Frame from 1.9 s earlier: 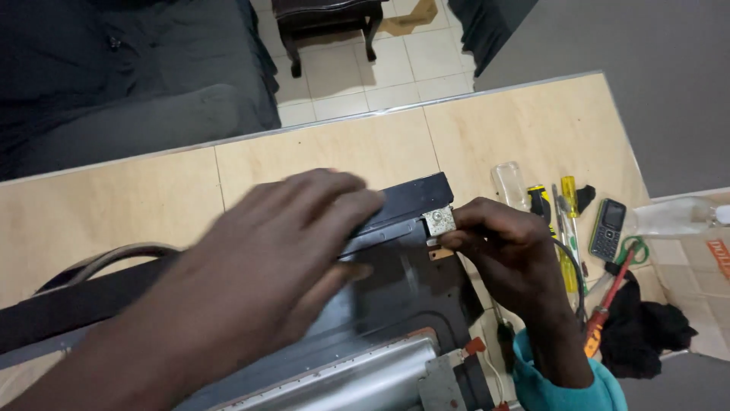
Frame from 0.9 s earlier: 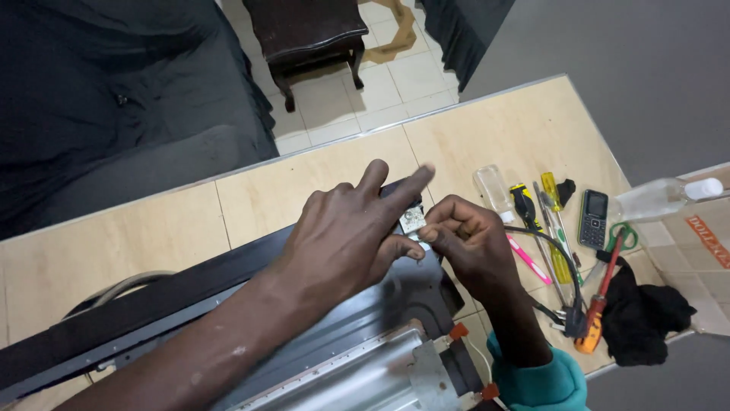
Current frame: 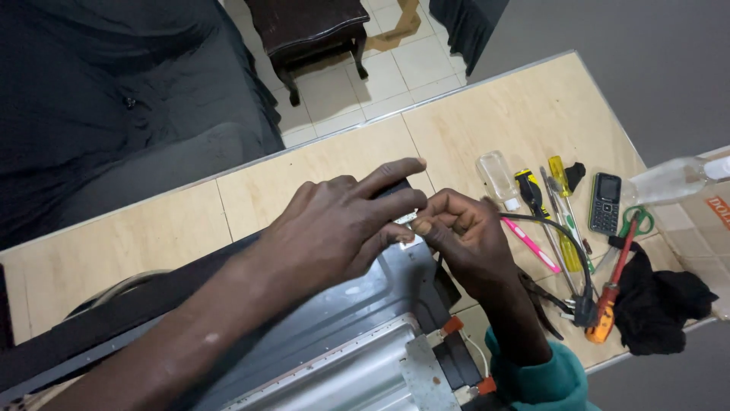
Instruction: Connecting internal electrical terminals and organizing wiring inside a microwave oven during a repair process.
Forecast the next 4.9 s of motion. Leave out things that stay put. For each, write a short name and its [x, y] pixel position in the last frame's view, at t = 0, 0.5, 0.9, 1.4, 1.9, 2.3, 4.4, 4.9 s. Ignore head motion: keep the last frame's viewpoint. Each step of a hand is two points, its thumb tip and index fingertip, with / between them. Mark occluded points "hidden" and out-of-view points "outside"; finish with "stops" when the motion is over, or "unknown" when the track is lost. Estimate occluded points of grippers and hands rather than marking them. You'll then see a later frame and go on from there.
open microwave oven: [297, 348] [300, 339] [294, 339] [281, 357] [310, 361] [338, 358] outside outside
thin metal rod: hidden hidden hidden hidden [452, 268] [505, 267] hidden hidden
left hand: [414, 236]/[418, 208] [390, 221]/[413, 204] [379, 226]/[410, 206] [379, 224]/[407, 207] [415, 239]/[427, 195] [397, 266]/[410, 187] outside outside
right hand: [417, 222]/[421, 230] [417, 226]/[415, 225] [418, 222]/[408, 228] [416, 225]/[406, 228] [481, 233]/[463, 232] [514, 290]/[500, 291] [545, 239]/[521, 234] unknown

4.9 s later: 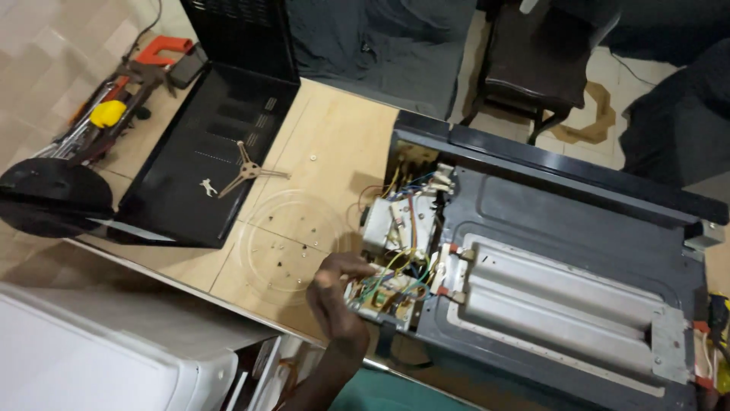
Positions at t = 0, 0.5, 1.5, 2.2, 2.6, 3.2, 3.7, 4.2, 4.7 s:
open microwave oven: [547, 268] [555, 251] [547, 249] [547, 245] [550, 250] [545, 252] [545, 252] [545, 252] [521, 244]
black power cord with plug: [405, 365] [405, 365] [405, 365] [405, 365] [680, 381] [590, 336] [492, 409] outside outside
left hand: [320, 281]/[372, 274] [347, 186]/[389, 208] [367, 129]/[392, 140] outside/[480, 376] [528, 407]/[507, 398] [523, 401]/[513, 404] [512, 409]/[507, 394] outside [531, 398]/[504, 400]

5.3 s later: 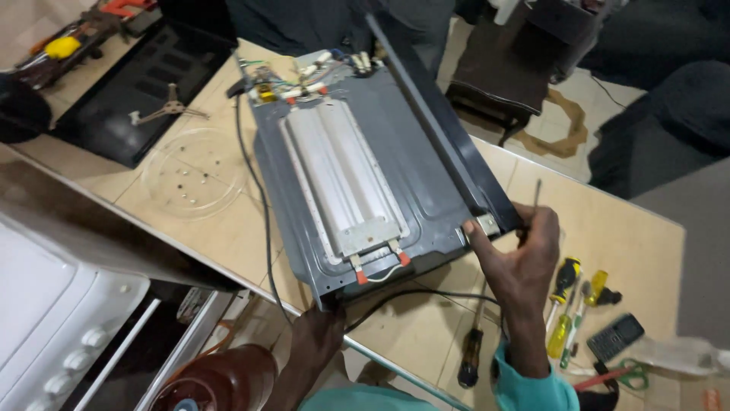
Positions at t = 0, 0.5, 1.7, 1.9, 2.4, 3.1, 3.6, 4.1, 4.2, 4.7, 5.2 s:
open microwave oven: [365, 171] [386, 171] [394, 183] [380, 207] stops
thin metal rod: [537, 199] [534, 244] [530, 261] [521, 279] [401, 400] outside outside outside outside [460, 407] outside
black power cord with plug: [351, 328] [311, 300] [311, 300] [311, 300] [311, 300] [311, 300] [311, 300] [338, 292] [337, 291] [455, 294] [455, 294]
left hand: [342, 310]/[336, 319] [321, 293]/[308, 309] [296, 343]/[306, 314] [303, 363]/[309, 337] [269, 378]/[290, 364] outside/[334, 396] [398, 331]/[394, 305] [393, 306]/[404, 286] [393, 301]/[403, 286] [389, 337]/[402, 322] [439, 299]/[444, 264]
right hand: [471, 227]/[512, 213] [458, 254]/[508, 251] [450, 263]/[502, 277] [459, 289]/[497, 302] outside/[394, 410] outside outside outside outside outside [453, 405]/[451, 400]

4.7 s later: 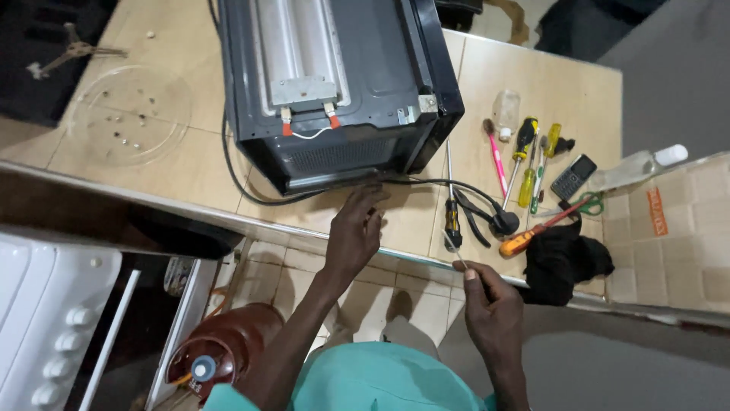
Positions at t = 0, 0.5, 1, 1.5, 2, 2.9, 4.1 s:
open microwave oven: [336, 74] [336, 74] [333, 49] [333, 45] [326, 52] [338, 51] [326, 43]
thin metal rod: [456, 251] [449, 266] [465, 204] [478, 155] [473, 161] stops
black cloth: [563, 260] [563, 260] [563, 260] [563, 260] [558, 251] [618, 231] [600, 154]
left hand: [379, 211]/[389, 197] [418, 134]/[416, 94] [444, 109]/[443, 85] [444, 114]/[443, 86] [423, 118]/[433, 87] [418, 126]/[428, 95] [422, 112]/[425, 74]
right hand: [471, 273]/[456, 267] [450, 258]/[447, 256] [493, 181]/[494, 190] [481, 168]/[490, 169] [592, 212]/[589, 217] [608, 250]/[622, 234] [547, 206]/[542, 203]

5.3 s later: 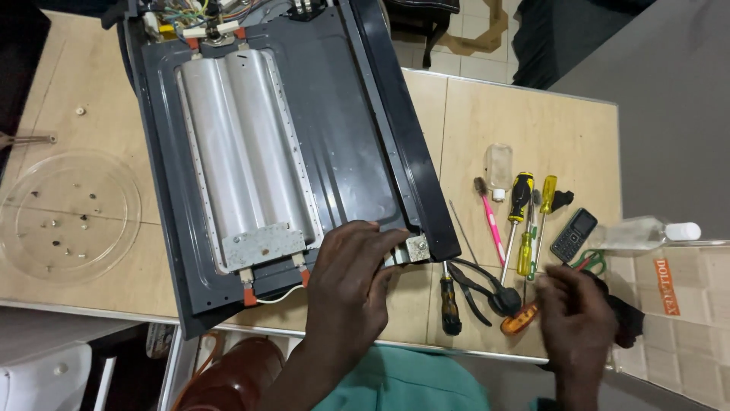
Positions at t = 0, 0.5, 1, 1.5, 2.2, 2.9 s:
open microwave oven: [285, 154] [283, 147] [284, 150] [288, 152] [293, 150] [314, 149]
left hand: [392, 263]/[402, 234] [388, 262]/[402, 234] [392, 262]/[405, 234] [406, 268]/[408, 236] [418, 262]/[411, 238] [426, 258]/[419, 238]
right hand: [539, 284]/[547, 269] [415, 268]/[447, 237] [417, 264]/[448, 256] [412, 268]/[447, 253] [459, 158]/[439, 149] [448, 141]/[434, 143]

